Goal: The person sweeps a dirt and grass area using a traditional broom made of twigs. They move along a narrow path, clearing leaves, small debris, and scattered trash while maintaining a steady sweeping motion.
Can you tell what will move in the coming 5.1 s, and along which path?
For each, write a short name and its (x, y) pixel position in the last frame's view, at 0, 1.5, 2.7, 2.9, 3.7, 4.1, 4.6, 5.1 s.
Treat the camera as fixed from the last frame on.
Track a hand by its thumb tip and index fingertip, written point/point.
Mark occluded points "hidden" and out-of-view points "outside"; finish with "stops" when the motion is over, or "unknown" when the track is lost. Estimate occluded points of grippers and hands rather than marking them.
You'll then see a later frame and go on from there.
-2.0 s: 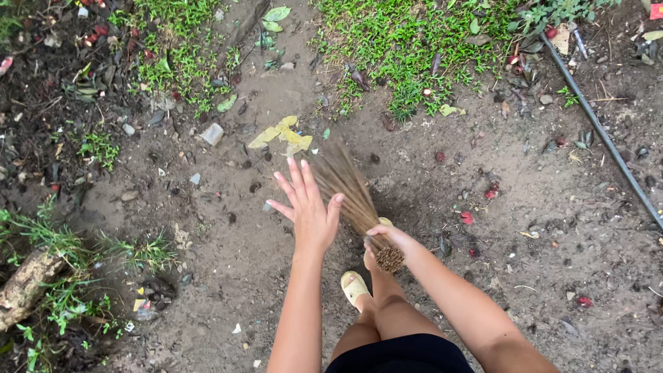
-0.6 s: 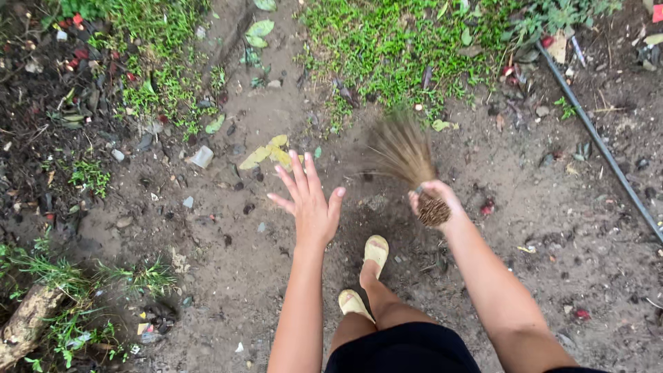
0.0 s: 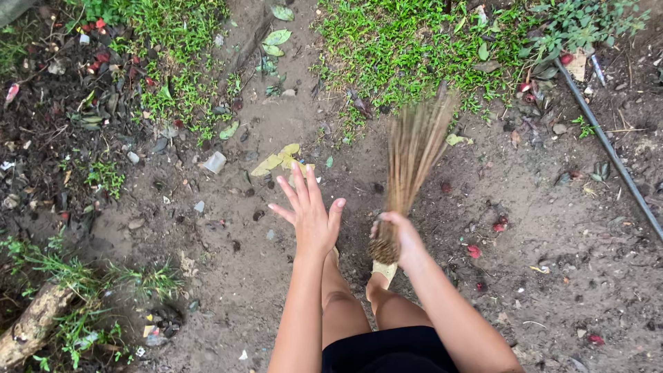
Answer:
twig broom: (404, 181) (311, 146) (250, 169) (246, 202) (258, 69) (215, 128) (255, 22) (229, 87)
left hand: (345, 197)/(307, 167) (264, 117)/(229, 89) (193, 118)/(159, 102) (187, 116)/(150, 100) (161, 49)/(120, 31) (142, 25)/(111, 18) (144, 15)/(108, 3) outside
right hand: (384, 216)/(380, 218) (297, 197)/(294, 200) (259, 206)/(261, 213) (250, 217)/(252, 225) (265, 104)/(268, 110) (227, 134)/(231, 144) (261, 33)/(264, 42) (243, 110)/(248, 122)

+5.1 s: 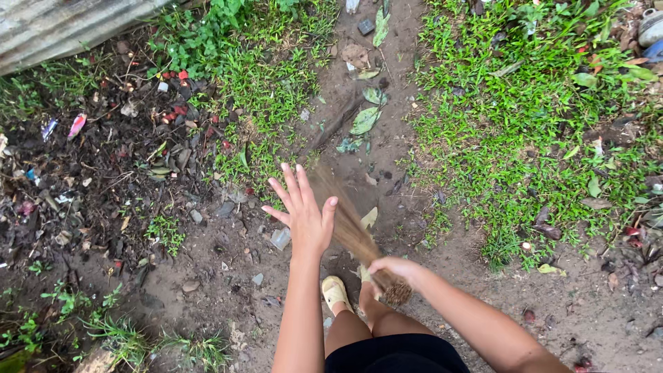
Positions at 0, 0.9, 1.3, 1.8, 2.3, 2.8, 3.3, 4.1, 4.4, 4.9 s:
twig broom: (354, 236) (331, 236) (315, 294) (325, 231) (293, 280) (334, 223) (323, 240) (309, 226) (343, 185) (343, 196)
clear plastic cup: (281, 238) (281, 238) (281, 238) (289, 202) (331, 145) (343, 134) (358, 121) (360, 117) stops
left hand: (337, 194)/(297, 168) (292, 215)/(253, 196) (261, 258)/(224, 239) (248, 295)/(215, 272) (248, 296)/(214, 273) (261, 287)/(228, 264) (278, 260)/(243, 237) (299, 232)/(264, 211) (301, 232)/(263, 212) (316, 211)/(279, 189)
right hand: (371, 271)/(373, 282) (348, 284)/(349, 288) (318, 308)/(319, 310) (330, 278)/(332, 281) (308, 303)/(309, 312) (336, 278)/(341, 268) (335, 260)/(337, 272) (329, 253)/(331, 261) (357, 209)/(356, 218) (363, 237)/(362, 242)

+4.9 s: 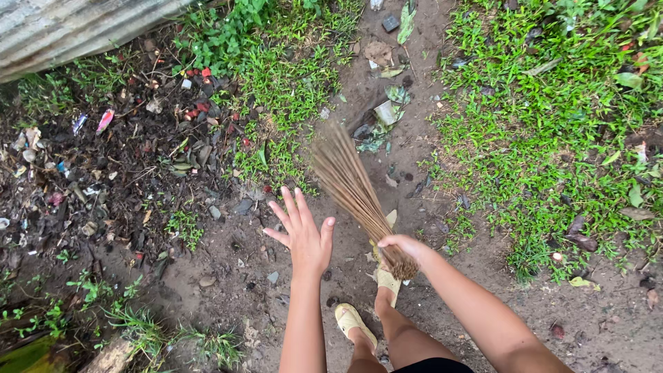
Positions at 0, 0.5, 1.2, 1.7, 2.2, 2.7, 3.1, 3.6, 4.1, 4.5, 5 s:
twig broom: (360, 199) (412, 140) (391, 173) (422, 98) (397, 140) (424, 101) (412, 147) (436, 120) (472, 143) (478, 128) (502, 137)
clear plastic cup: (386, 113) (398, 73) (423, 30) stops
left hand: (333, 215)/(295, 191) (345, 212)/(308, 186) (354, 164)/(320, 135) (360, 135)/(331, 101) (360, 120)/(332, 86) (360, 101)/(335, 69) (372, 82)/(347, 49) (385, 87)/(360, 50) (432, 82)/(404, 45) (447, 75)/(413, 42) (458, 79)/(422, 47)
right hand: (380, 243)/(379, 248) (412, 171)/(409, 180) (408, 193)/(407, 201) (421, 145)/(423, 148) (412, 154)/(414, 158) (423, 157)/(423, 164) (428, 161)/(427, 167) (445, 163)/(442, 173) (490, 153)/(484, 167) (502, 172)/(499, 186) (524, 149)/(520, 162)

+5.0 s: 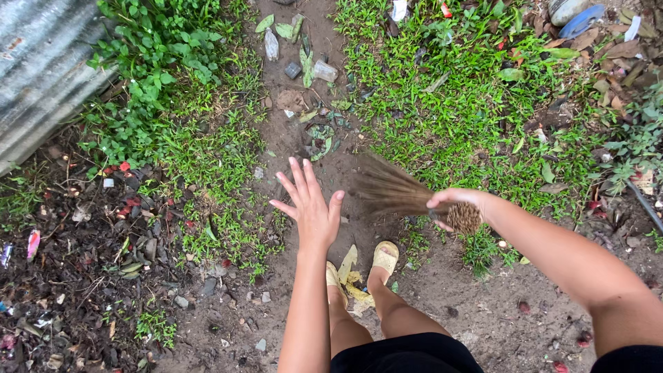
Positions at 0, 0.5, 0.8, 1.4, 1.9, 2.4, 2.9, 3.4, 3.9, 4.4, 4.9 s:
twig broom: (409, 197) (390, 168) (380, 214) (362, 131) (334, 211) (337, 102) (301, 143) (316, 93) (308, 117) (329, 64) (323, 35)
left hand: (343, 189)/(303, 163) (343, 186)/(302, 161) (340, 184)/(299, 159) (334, 187)/(291, 167) (310, 176)/(267, 157) (274, 153)/(236, 132) (252, 134)/(214, 111) (254, 142)/(217, 117) (261, 106)/(221, 80) (272, 57)/(228, 32) (279, 21)/outside
right hand: (429, 206)/(432, 215) (422, 210)/(423, 208) (407, 223)/(411, 234) (380, 171)/(386, 162) (348, 220)/(353, 229) (347, 127)/(353, 143) (329, 165)/(332, 175) (319, 123)/(331, 127) (328, 123)/(336, 137) (342, 66)/(347, 73) (350, 71)/(358, 74)

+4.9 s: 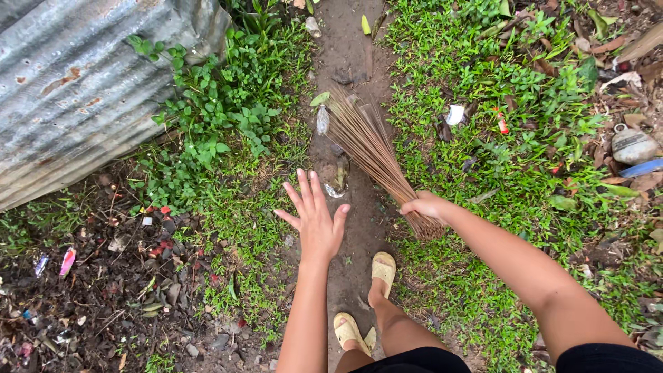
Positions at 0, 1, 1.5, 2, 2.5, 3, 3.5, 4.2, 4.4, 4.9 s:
twig broom: (380, 166) (407, 129) (402, 198) (387, 117) (352, 168) (363, 126) (362, 97) (362, 126) (365, 88) (349, 174)
left hand: (350, 203)/(311, 173) (350, 187)/(312, 159) (343, 168)/(305, 141) (315, 147)/(279, 118) (310, 127)/(275, 100) (298, 124)/(263, 97) (294, 112)/(261, 85) (313, 92)/(281, 67) (316, 93)/(285, 66) (309, 88)/(277, 67)
right hand: (402, 211)/(408, 204) (422, 167)/(423, 178) (421, 190)/(425, 202) (401, 124)/(404, 132) (377, 188)/(377, 199) (381, 129)/(383, 135) (378, 138)/(381, 146) (378, 142)/(378, 152) (376, 124)/(377, 136) (372, 181)/(376, 193)

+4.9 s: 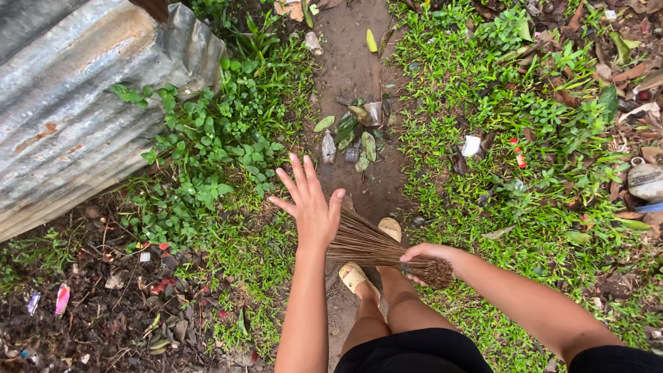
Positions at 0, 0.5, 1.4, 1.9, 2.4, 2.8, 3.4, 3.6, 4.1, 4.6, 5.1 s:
twig broom: (378, 249) (394, 178) (376, 196) (372, 232) (335, 280) (357, 271) (338, 279) (339, 287) (345, 288) (336, 286) (347, 292)
left hand: (344, 187)/(305, 159) (339, 204)/(299, 176) (331, 212)/(290, 185) (326, 224)/(285, 196) (318, 241)/(275, 213) (316, 247)/(275, 220) (320, 247)/(279, 221) (323, 247)/(281, 221) (322, 249)/(281, 222) (323, 248)/(281, 222) (328, 250)/(286, 224)
right hand: (404, 259)/(408, 271) (410, 218)/(411, 226) (397, 229)/(398, 239) (370, 274)/(374, 278) (343, 307)/(345, 319) (342, 307)/(344, 310) (341, 317)/(344, 325) (342, 323)/(345, 328) (333, 318)/(334, 323) (340, 326)/(344, 317) (361, 319)/(364, 331)

